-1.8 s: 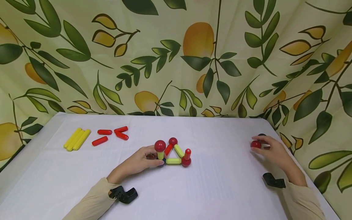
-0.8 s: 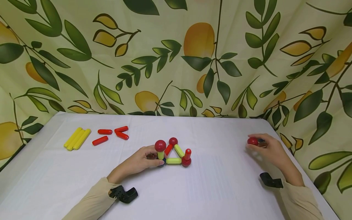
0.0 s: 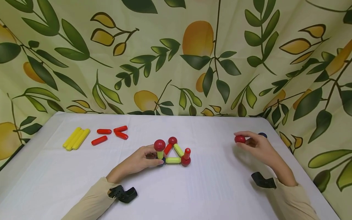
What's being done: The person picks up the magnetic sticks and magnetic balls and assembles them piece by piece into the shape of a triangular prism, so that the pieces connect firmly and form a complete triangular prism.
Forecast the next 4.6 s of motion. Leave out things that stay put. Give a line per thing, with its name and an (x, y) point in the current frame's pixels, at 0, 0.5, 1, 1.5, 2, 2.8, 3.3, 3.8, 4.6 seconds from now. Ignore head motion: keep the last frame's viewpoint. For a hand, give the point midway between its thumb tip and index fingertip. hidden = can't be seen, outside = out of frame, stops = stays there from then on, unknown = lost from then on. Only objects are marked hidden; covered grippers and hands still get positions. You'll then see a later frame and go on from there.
red magnetic ball: (240, 139) (225, 137) (207, 135) (199, 138) (192, 142) (189, 146) stops
left hand: (165, 162) (164, 162) (164, 162) (164, 161) (165, 161) (165, 161) (165, 161) (157, 155) (127, 132)
right hand: (240, 141) (224, 139) (206, 137) (197, 141) (191, 145) (187, 150) (186, 156) (184, 160) (185, 162)

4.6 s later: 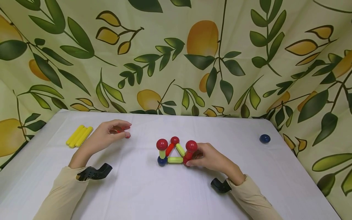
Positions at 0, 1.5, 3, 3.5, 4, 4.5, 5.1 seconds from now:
long yellow magnetic stick: (84, 137) (87, 133) (102, 129) (118, 129) (133, 132) (143, 133) (149, 131)
left hand: (130, 131) (94, 131) (105, 125) (120, 126) (134, 129) (144, 130) (149, 127)

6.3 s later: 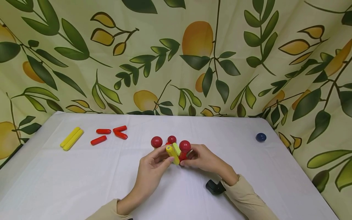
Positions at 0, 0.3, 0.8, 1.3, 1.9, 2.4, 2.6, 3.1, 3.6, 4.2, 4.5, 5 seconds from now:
left hand: (175, 154) (175, 155) (173, 155) (173, 155) (174, 154) (173, 155) (173, 158) (156, 141) (165, 142) (160, 137) (142, 128) (121, 133)

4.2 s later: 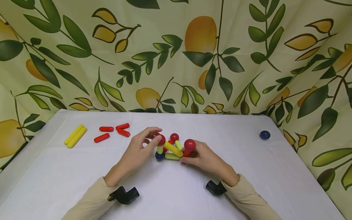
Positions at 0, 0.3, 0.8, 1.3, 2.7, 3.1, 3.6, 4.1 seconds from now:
short red magnetic stick: (124, 133) (124, 133) (124, 133) (123, 133) (133, 133) (140, 134) (145, 134) (151, 135)
left hand: (162, 135) (144, 126) (124, 131) (121, 135) (137, 135) (145, 136) (150, 136) (155, 137)

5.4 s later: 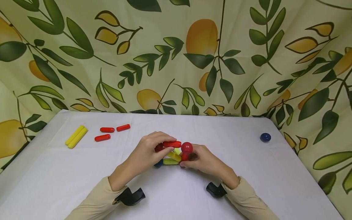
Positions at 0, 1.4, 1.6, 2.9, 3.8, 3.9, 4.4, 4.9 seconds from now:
magnetic stick and ball assembly: (173, 155) (174, 160) (175, 160) (179, 157) stops
red magnetic ball: (187, 148) (189, 146) (190, 145) (191, 137) (191, 138) (191, 138) (190, 136) (190, 134)
long yellow magnetic stick: (174, 156) (176, 161) (181, 161) hidden hidden hidden hidden hidden
short red magnetic stick: (172, 144) (176, 153) (179, 154) (187, 149) (186, 149) (187, 149) (188, 148) (189, 146)
short red magnetic stick: (102, 137) (102, 137) (102, 137) hidden (105, 137) (105, 137) (105, 137) (115, 138)
left hand: (176, 147) (164, 137) (160, 136) (124, 133) (110, 140) (110, 140) (108, 140) (117, 140)
right hand: (180, 162) (183, 162) (185, 160) (193, 164) (185, 179) (184, 179) (186, 178) (188, 176)

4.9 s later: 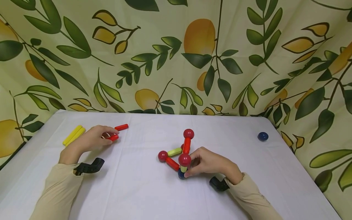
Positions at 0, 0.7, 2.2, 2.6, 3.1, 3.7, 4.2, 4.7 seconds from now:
magnetic stick and ball assembly: (179, 155) (177, 152) (178, 148) stops
red magnetic ball: (189, 134) (181, 130) (178, 127) (177, 126) stops
long yellow magnetic stick: hidden (180, 150) (181, 146) (181, 143) stops
short red magnetic stick: (187, 145) (184, 142) (184, 137) (184, 135) stops
short red magnetic stick: (113, 138) (136, 136) (161, 151) (163, 152) stops
left hand: (115, 140) (137, 138) (164, 153) (166, 154) (168, 160) (169, 163) stops
right hand: (186, 176) (188, 170) (188, 166) (190, 163) (191, 158) (192, 157) (207, 141) (226, 130)

